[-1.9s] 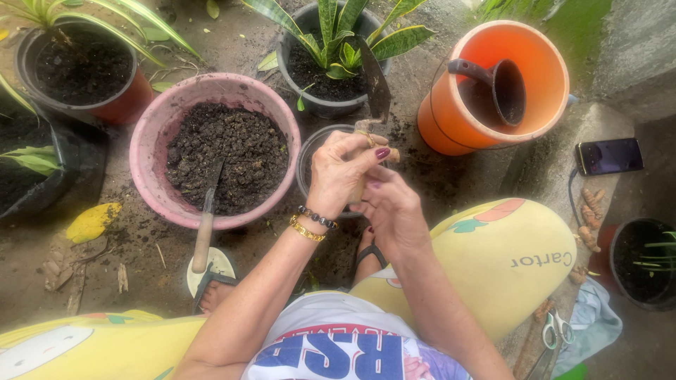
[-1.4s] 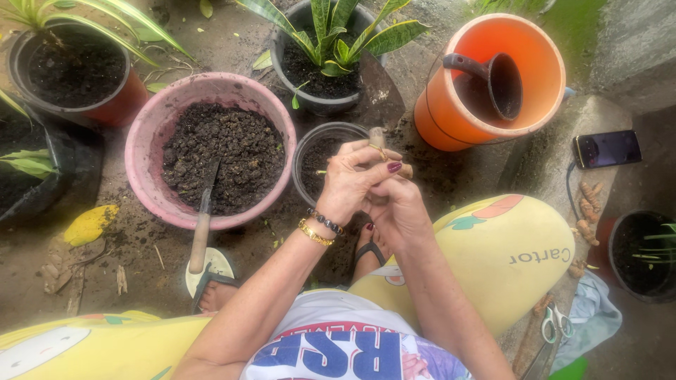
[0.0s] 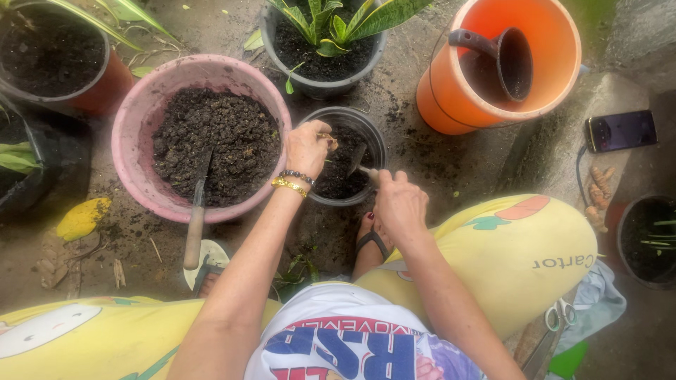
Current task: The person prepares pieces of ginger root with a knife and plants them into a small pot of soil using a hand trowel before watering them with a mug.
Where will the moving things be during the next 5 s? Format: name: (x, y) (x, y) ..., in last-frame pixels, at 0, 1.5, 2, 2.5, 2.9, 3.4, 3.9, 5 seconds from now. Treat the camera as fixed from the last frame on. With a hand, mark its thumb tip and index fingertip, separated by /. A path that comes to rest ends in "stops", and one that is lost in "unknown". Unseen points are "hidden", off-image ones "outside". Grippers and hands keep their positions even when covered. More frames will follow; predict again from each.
hand trowel with wooden handle: (356, 167) (352, 178) (369, 192) (388, 182) (386, 183) (372, 177) (383, 173) (394, 160)
small ginger piece: (330, 140) (362, 140) hidden hidden hidden hidden hidden hidden
left hand: (324, 136)/(328, 128) (359, 136)/(362, 133) (351, 141)/(358, 140) (347, 151)/(355, 145) (347, 152)/(353, 148) (342, 155)/(349, 150) (340, 148)/(345, 145) (337, 139)/(333, 139)
right hand: (386, 192)/(378, 172) (377, 206)/(368, 179) (396, 217)/(390, 191) (418, 214)/(420, 189) (415, 214)/(418, 193) (388, 196)/(391, 200) (403, 205)/(404, 201) (408, 177)/(395, 175)

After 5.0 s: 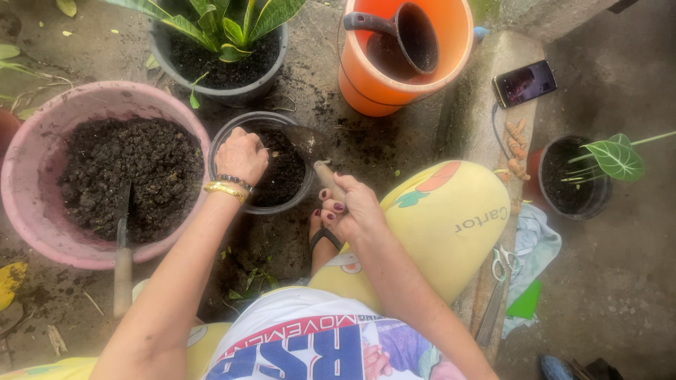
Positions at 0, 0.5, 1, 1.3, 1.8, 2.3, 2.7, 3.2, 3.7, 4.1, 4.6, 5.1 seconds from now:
hand trowel with wooden handle: (320, 159) (315, 161) (316, 175) (319, 161) (306, 127) (289, 135) (291, 136) (285, 124) (270, 104) (293, 116) (307, 125) (296, 126)
left hand: (262, 150)/(259, 151) (242, 128)/(238, 131) (233, 129)/(229, 125) (243, 127)/(241, 122) (293, 146)/(298, 162) (285, 171)/(283, 177) (286, 173)/(280, 177) (279, 159)/(277, 154) (269, 140)/(270, 141) (296, 150)/(291, 152) (308, 159)/(309, 159) (299, 154)/(299, 153)
right hand: (338, 174)/(326, 174) (317, 196)/(316, 200) (315, 207)/(317, 214) (310, 198)/(313, 202) (294, 172)/(304, 167) (273, 185)/(288, 174) (269, 187)/(287, 175) (263, 195)/(280, 182) (271, 173)/(270, 161) (293, 170)/(286, 168) (301, 177)/(304, 171) (302, 189)/(313, 161)

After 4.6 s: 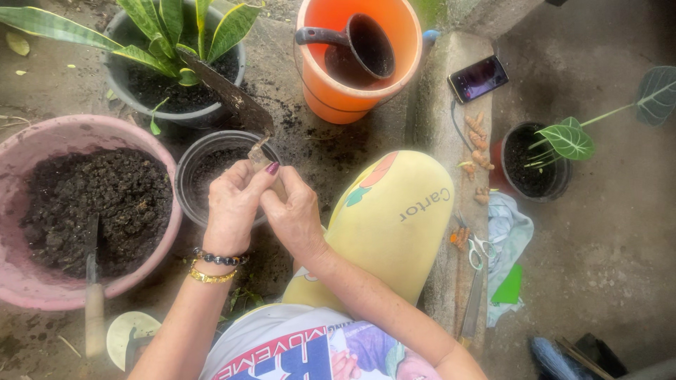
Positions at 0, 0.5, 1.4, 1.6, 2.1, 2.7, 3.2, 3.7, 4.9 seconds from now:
hand trowel with wooden handle: (266, 136) (256, 139) (221, 127) (224, 129) (224, 133) (223, 139) (218, 137) (245, 137) (245, 125)
ginger piece with pale green sprout: (468, 168) (468, 168) (468, 168) (468, 168) (464, 156) (464, 149) (470, 139) (185, 215) (135, 224)
left hand: (271, 169)/(273, 169) (262, 165)/(262, 164) (228, 150)/(227, 149) (233, 153)/(234, 154) (233, 153)/(233, 157) (235, 160)/(233, 162) (228, 156)/(230, 159) (248, 164)/(256, 161) (210, 199)/(226, 173)
right hand: (266, 187)/(269, 182) (266, 199)/(275, 170) (470, 171)/(476, 160) (468, 170)/(476, 162) (471, 173)/(473, 173) (462, 159)/(477, 165) (484, 153)/(486, 152) (276, 193)/(263, 181) (258, 190)/(257, 179)

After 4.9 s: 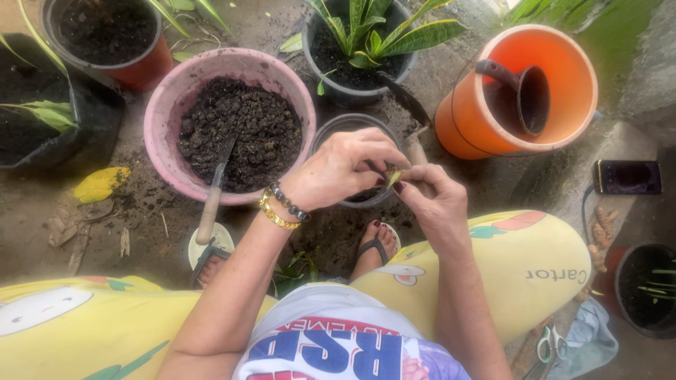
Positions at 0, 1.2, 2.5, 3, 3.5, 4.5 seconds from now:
hand trowel with wooden handle: (421, 128) (398, 202) (374, 183) stops
ginger piece with pale green sprout: (394, 177) (348, 164) (341, 170) stops
left hand: (373, 176)/(403, 162) (343, 165)/(348, 154) (339, 167)/(336, 162) stops
right hand: (399, 186)/(402, 177) (404, 233)/(413, 223) (384, 219)/(384, 200) stops

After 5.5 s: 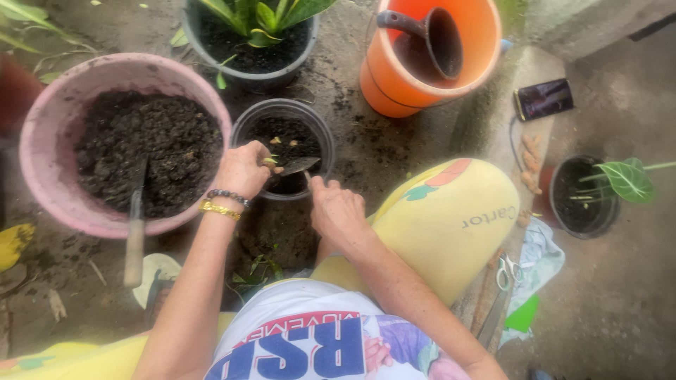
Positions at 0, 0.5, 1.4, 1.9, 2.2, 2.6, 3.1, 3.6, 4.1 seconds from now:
hand trowel with wooden handle: (306, 170) (313, 168) (305, 172) (321, 173) (332, 170) (333, 172) (332, 173) (335, 178) (298, 187)
ginger piece with pale green sprout: (274, 166) (260, 158) (274, 166) hidden hidden hidden hidden (285, 167) (285, 167)
left hand: (268, 165)/(264, 157) (254, 158)/(248, 152) (266, 170)/(261, 163) (279, 169)/(280, 167) (281, 167)/(284, 166) (278, 170)/(281, 165) (279, 170)/(279, 167) (249, 157)/(254, 154) (241, 160)/(242, 160)
right hand: (324, 206)/(320, 185) (334, 205)/(333, 188) (311, 196)/(316, 185) (331, 199)/(334, 187) (343, 201)/(346, 192) (346, 205)/(346, 194) (345, 207)/(344, 195) (353, 217)/(355, 194) (313, 221)/(315, 206)

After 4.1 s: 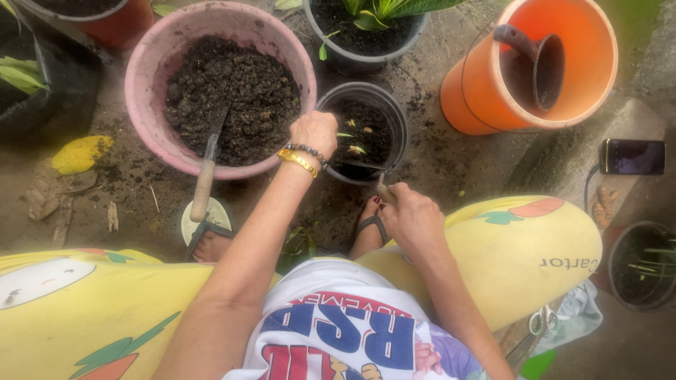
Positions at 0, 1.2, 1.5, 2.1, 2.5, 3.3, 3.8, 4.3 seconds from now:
hand trowel with wooden handle: (383, 169) (405, 175) (408, 164) (286, 151) (308, 158) (308, 158) (308, 158) (303, 160)
knobby ginger piece with curved sprout: hidden hidden hidden hidden hidden (596, 273) outside (431, 140)
left hand: (326, 130)/(326, 131) (334, 127)/(338, 127) (319, 108)/(316, 105) (274, 46)/(271, 34) (298, 57)/(296, 41) (323, 73)/(325, 60) (404, 92)/(413, 85) (425, 147)/(428, 129)
right hand: (388, 205)/(391, 192) (412, 212)/(415, 202) (407, 205)/(414, 189) (298, 175)/(300, 162) (604, 218)/(606, 206) (592, 275)/(601, 284) outside (437, 154)/(436, 138)

